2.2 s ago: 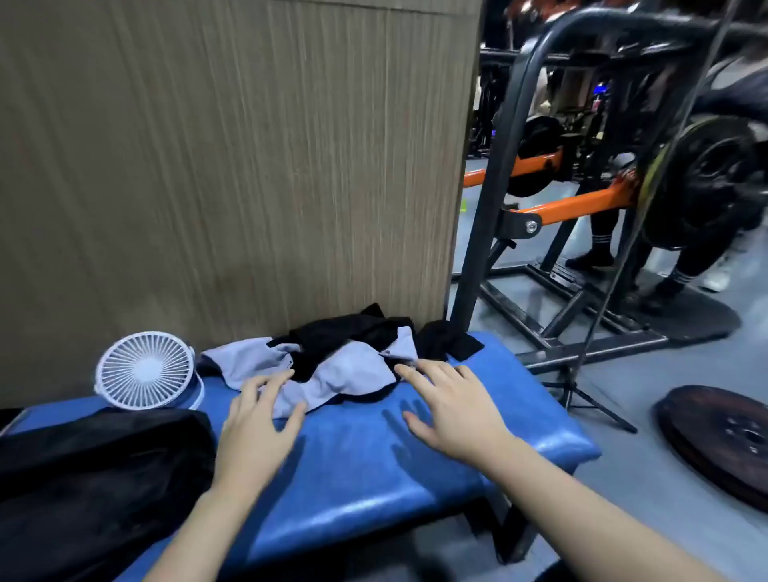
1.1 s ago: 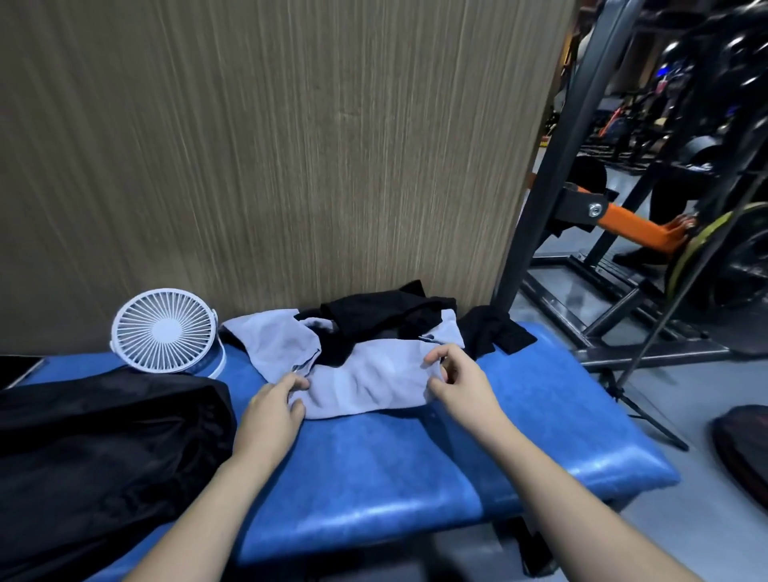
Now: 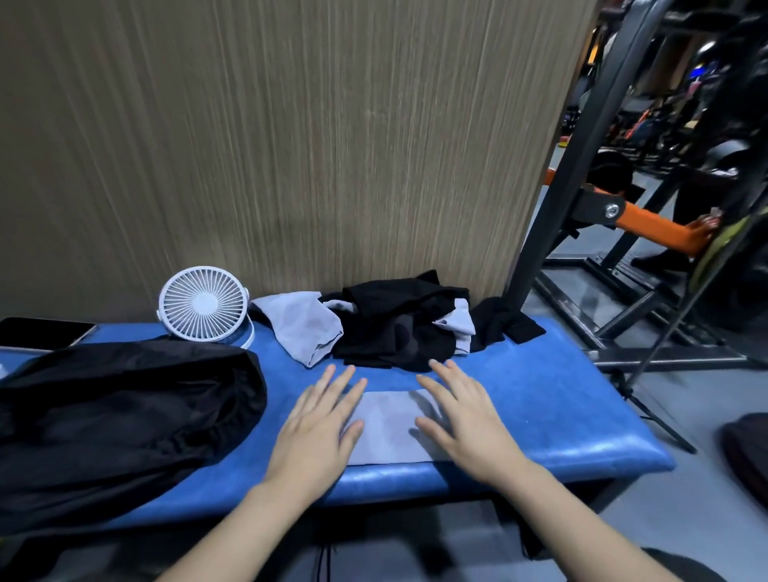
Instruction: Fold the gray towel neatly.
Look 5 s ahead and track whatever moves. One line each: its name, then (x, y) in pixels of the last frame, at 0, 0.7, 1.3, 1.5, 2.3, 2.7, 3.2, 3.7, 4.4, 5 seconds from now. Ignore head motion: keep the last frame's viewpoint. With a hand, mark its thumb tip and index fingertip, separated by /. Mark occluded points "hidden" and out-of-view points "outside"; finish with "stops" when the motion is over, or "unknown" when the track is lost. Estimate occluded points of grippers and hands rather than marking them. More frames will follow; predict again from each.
gray fabric sleeve: (390, 426) (399, 427) (399, 426) (400, 426) (412, 423) (433, 419) (434, 416) (392, 416) (398, 397) (402, 414)
left hand: (360, 421)/(361, 382) (356, 430)/(355, 387) (348, 422)/(342, 384) (348, 419)/(341, 381) (368, 431)/(371, 397) (376, 425)/(373, 392) (368, 426)/(369, 398) (363, 424)/(369, 397) (342, 424)/(356, 395) (384, 419)/(383, 382)
right hand: (420, 418)/(418, 378) (434, 433)/(431, 391) (440, 429)/(442, 388) (454, 416)/(460, 378) (466, 422)/(461, 402) (501, 422)/(491, 403) (493, 400)/(480, 370) (408, 404)/(396, 369) (361, 427)/(361, 392) (414, 428)/(412, 384)

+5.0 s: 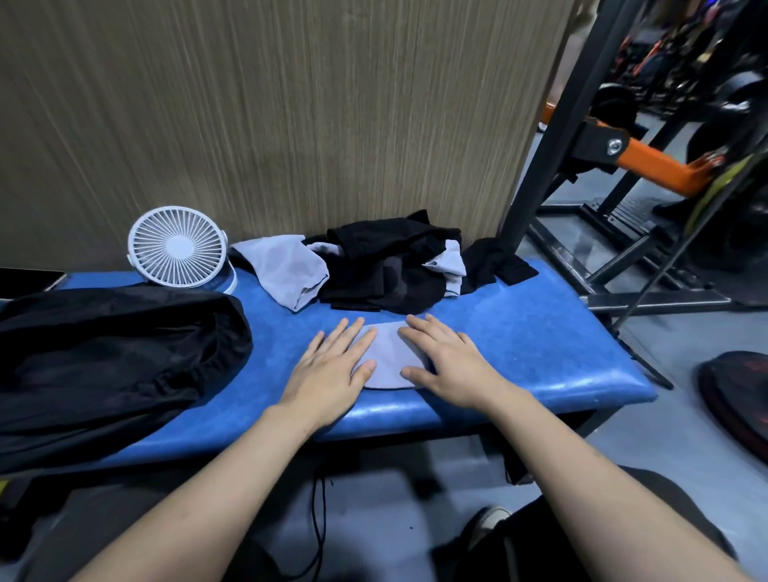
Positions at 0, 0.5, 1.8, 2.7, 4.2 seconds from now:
gray fabric sleeve: (390, 354) (380, 352) (409, 381) stops
gray fabric sleeve: (286, 269) (286, 269) (360, 321) (380, 347) (428, 347)
left hand: (372, 359)/(371, 324) (340, 320)/(336, 299) (356, 317)/(361, 299) (306, 312)/(327, 303) (358, 349)/(372, 334)
right hand: (402, 367)/(401, 325) (404, 360)/(403, 320) (368, 341)/(377, 291) (406, 331)/(414, 323) (503, 326)/(492, 322)

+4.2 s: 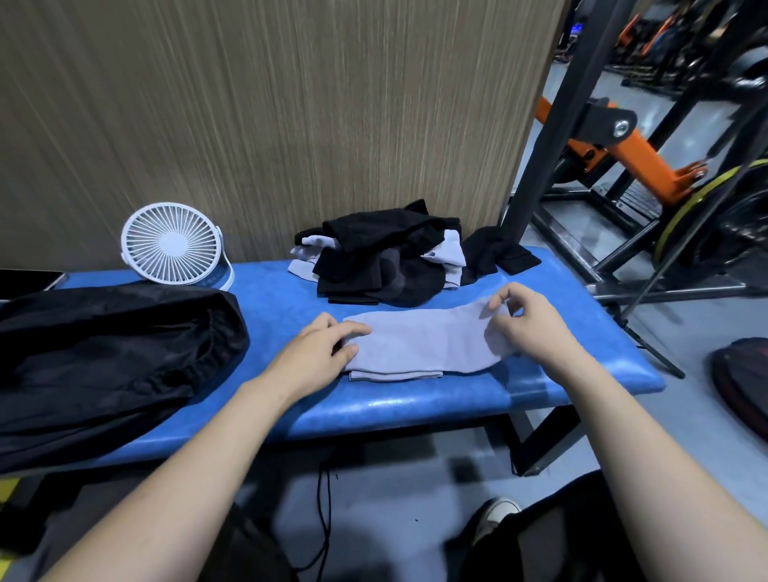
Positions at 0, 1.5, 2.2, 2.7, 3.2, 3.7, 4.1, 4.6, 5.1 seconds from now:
gray fabric sleeve: (426, 340) (389, 345) (388, 344) (354, 344) (288, 352) (273, 349) stops
gray fabric sleeve: (448, 253) (448, 253) (448, 253) (448, 253) (448, 253) (448, 253) (448, 253) (456, 249) (434, 278)
left hand: (355, 343)/(369, 327) (368, 343)/(364, 313) (375, 346)/(365, 311) (338, 345)/(339, 311) (267, 358)/(270, 323) (356, 308)/(371, 289) (434, 295)/(443, 274) (445, 279)/(462, 255) (406, 294)/(408, 282)
right hand: (503, 317)/(492, 313) (395, 319)/(393, 298) (407, 354)/(407, 315) (364, 357)/(373, 314) (293, 363)/(302, 322) (402, 311)/(408, 291) (445, 296)/(451, 270) (454, 279)/(470, 259) (470, 294)/(475, 275)

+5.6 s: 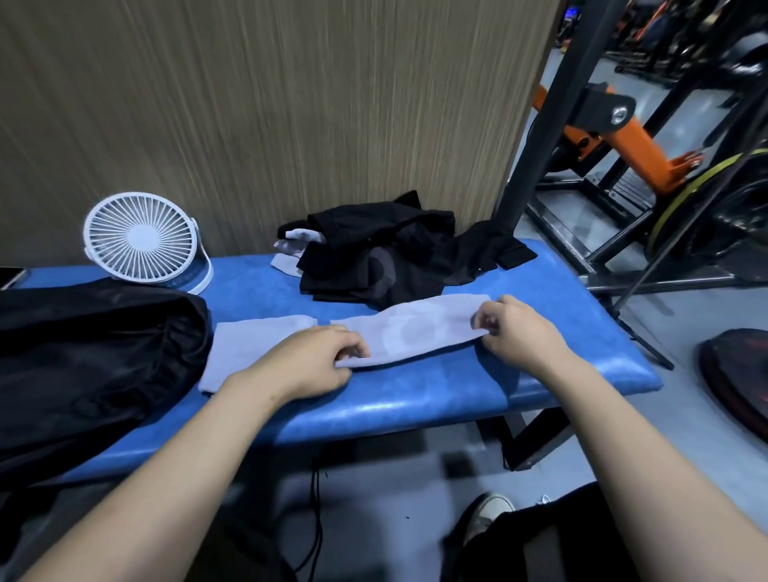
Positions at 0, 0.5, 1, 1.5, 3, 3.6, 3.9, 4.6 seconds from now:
gray fabric sleeve: (414, 329) (427, 352) (441, 346) (462, 347) (424, 347) (434, 339) (381, 323) (263, 353)
left hand: (346, 368)/(366, 362) (365, 357)/(367, 327) (371, 350)/(372, 324) (395, 357)/(400, 333) (397, 347)/(400, 307) (405, 350)/(408, 327) (343, 316)/(339, 310) (227, 357)/(228, 348)
right hand: (491, 336)/(478, 329) (500, 356)/(499, 321) (521, 350)/(511, 322) (549, 339)/(534, 331) (455, 350)/(444, 327) (466, 333)/(450, 315) (419, 324)/(408, 305) (299, 355)/(291, 338)

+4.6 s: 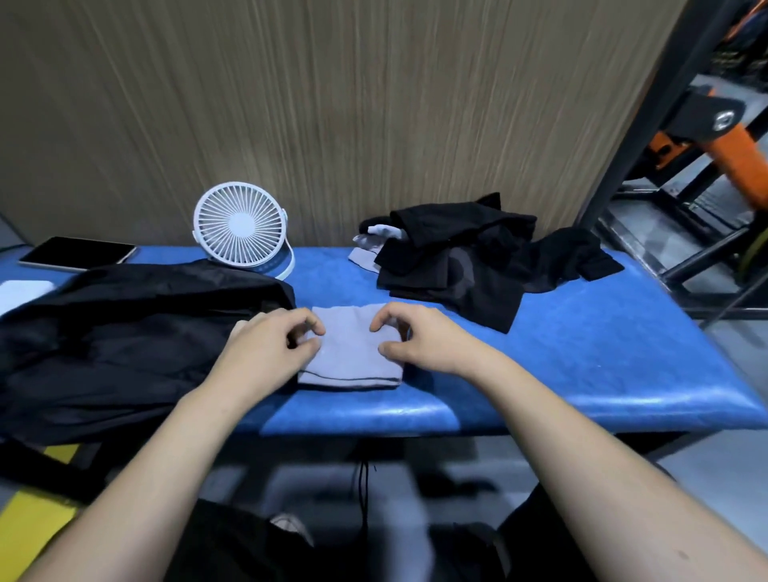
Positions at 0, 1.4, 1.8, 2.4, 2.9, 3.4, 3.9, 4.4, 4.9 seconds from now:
gray fabric sleeve: (384, 233) (391, 216) (423, 144) (578, 335) (567, 371) (567, 384) (554, 370) (519, 361) (495, 361)
left hand: (317, 344)/(319, 335) (394, 193)/(391, 192) (423, 21)/(415, 15) (504, 282)/(511, 277) (517, 345)/(512, 331) (510, 379)/(494, 350) (478, 347)/(488, 336) (483, 355)/(487, 331) (491, 346)/(488, 306)
right hand: (383, 348)/(376, 331) (409, 196)/(416, 195) (428, 148)/(443, 155) (674, 335)/(681, 335) (647, 351)/(643, 336) (676, 400)/(661, 381) (637, 373)/(631, 359) (549, 340)/(535, 309) (509, 347)/(505, 332)

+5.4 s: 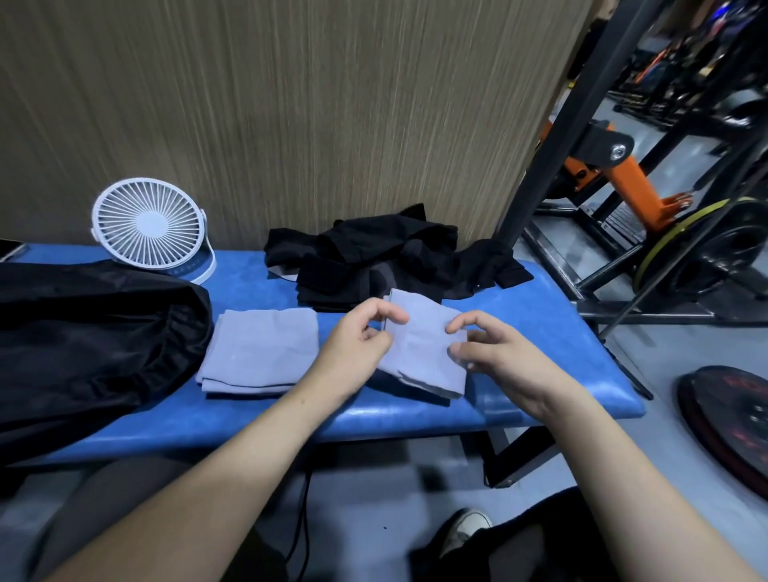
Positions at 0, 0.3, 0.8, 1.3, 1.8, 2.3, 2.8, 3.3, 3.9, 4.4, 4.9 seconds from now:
gray fabric sleeve: (422, 343) (378, 328) (267, 333) (265, 340) stops
gray fabric sleeve: (282, 275) (282, 275) (282, 275) (282, 275) (289, 270) (297, 265) (287, 212) (393, 242) (468, 364) (455, 372) (422, 361)
left hand: (380, 340)/(406, 324) (339, 325)/(346, 308) (222, 335)/(234, 316) (227, 333)/(230, 318) (258, 285)/(245, 283) (288, 263)/(279, 257) (267, 169)/(291, 160) (302, 238)/(339, 217) (412, 338)/(403, 304) (417, 372)/(414, 343) (402, 374)/(408, 316)
right hand: (450, 354)/(449, 339) (402, 343)/(401, 317) (297, 336)/(295, 319) (295, 341)/(290, 325) (291, 283)/(282, 273) (309, 300)/(317, 262) (287, 233)/(299, 224) (468, 273)/(459, 270) (530, 362)/(532, 317) (501, 354)/(490, 342) (410, 386)/(397, 356)

